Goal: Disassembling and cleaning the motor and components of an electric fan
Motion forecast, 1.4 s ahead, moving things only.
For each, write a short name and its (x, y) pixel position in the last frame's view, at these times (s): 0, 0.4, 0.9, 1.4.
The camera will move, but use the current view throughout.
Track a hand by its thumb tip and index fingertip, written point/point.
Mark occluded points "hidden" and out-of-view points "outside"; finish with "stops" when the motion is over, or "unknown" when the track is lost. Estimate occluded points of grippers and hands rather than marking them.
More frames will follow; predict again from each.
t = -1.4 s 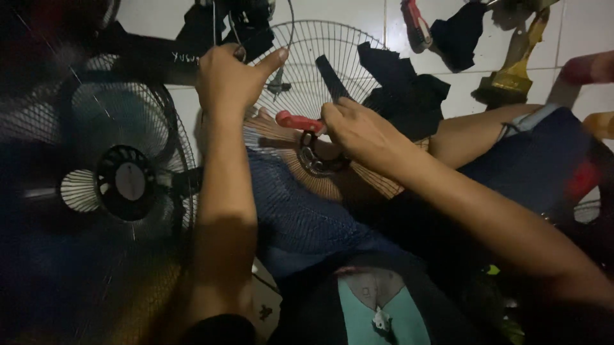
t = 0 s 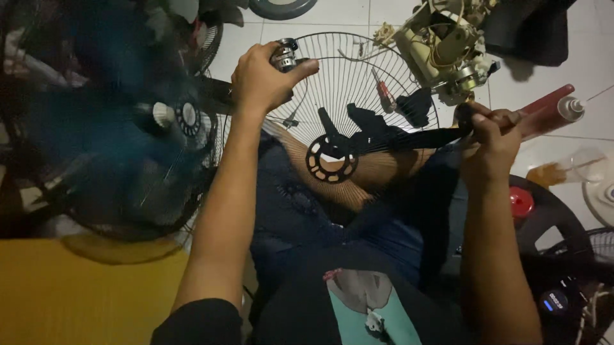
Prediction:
round wire fan grille: (333, 149) (334, 163) (337, 164) (343, 152)
red-handled tool: (539, 103) (522, 112) (549, 104) (568, 37)
long black cloth strip: (422, 139) (411, 149) (428, 148) (450, 118)
small metal motor part: (284, 55) (281, 72) hidden hidden
left hand: (315, 63)/(280, 45) (317, 76)/(279, 54) (321, 79)/(286, 55) (336, 61)/(296, 67)
right hand: (479, 118)/(495, 122) (452, 125)/(475, 133) (466, 116)/(493, 126) (484, 61)/(517, 66)

